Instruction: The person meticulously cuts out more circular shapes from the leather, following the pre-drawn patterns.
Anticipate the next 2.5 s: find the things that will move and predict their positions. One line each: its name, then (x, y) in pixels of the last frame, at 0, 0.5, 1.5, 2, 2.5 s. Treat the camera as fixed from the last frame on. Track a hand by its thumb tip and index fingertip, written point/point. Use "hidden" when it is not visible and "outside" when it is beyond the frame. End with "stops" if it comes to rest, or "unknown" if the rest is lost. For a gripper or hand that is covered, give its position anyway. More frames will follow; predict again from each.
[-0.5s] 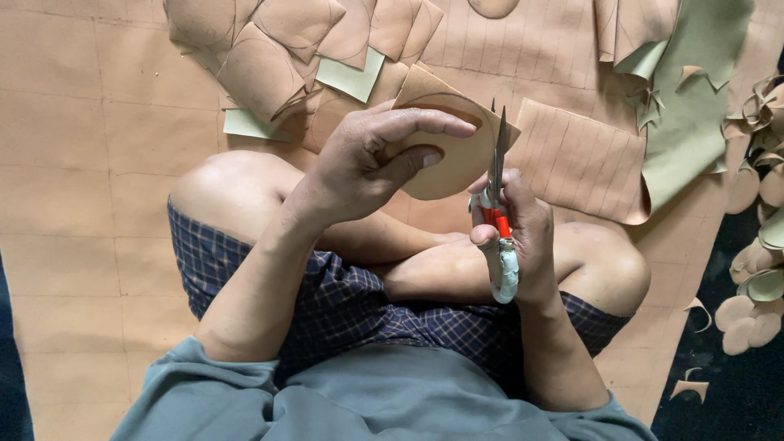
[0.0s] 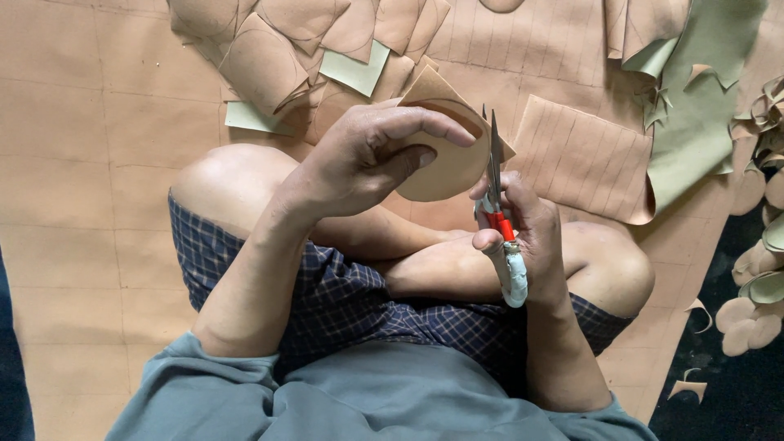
tan leather piece with drawn circle: (442, 137) (433, 142) (435, 179) (527, 138) (459, 116)
red-handled scissors: (496, 208) (495, 213) (512, 200) (592, 179) (526, 174)
left hand: (427, 149)/(467, 141) (416, 149)/(460, 144) (406, 180)/(447, 190) (494, 190)/(507, 188) (471, 128)/(484, 96)
right hand: (478, 232)/(476, 199) (478, 228)/(476, 209) (486, 214)/(487, 188) (535, 169)/(596, 154) (511, 182)/(508, 151)

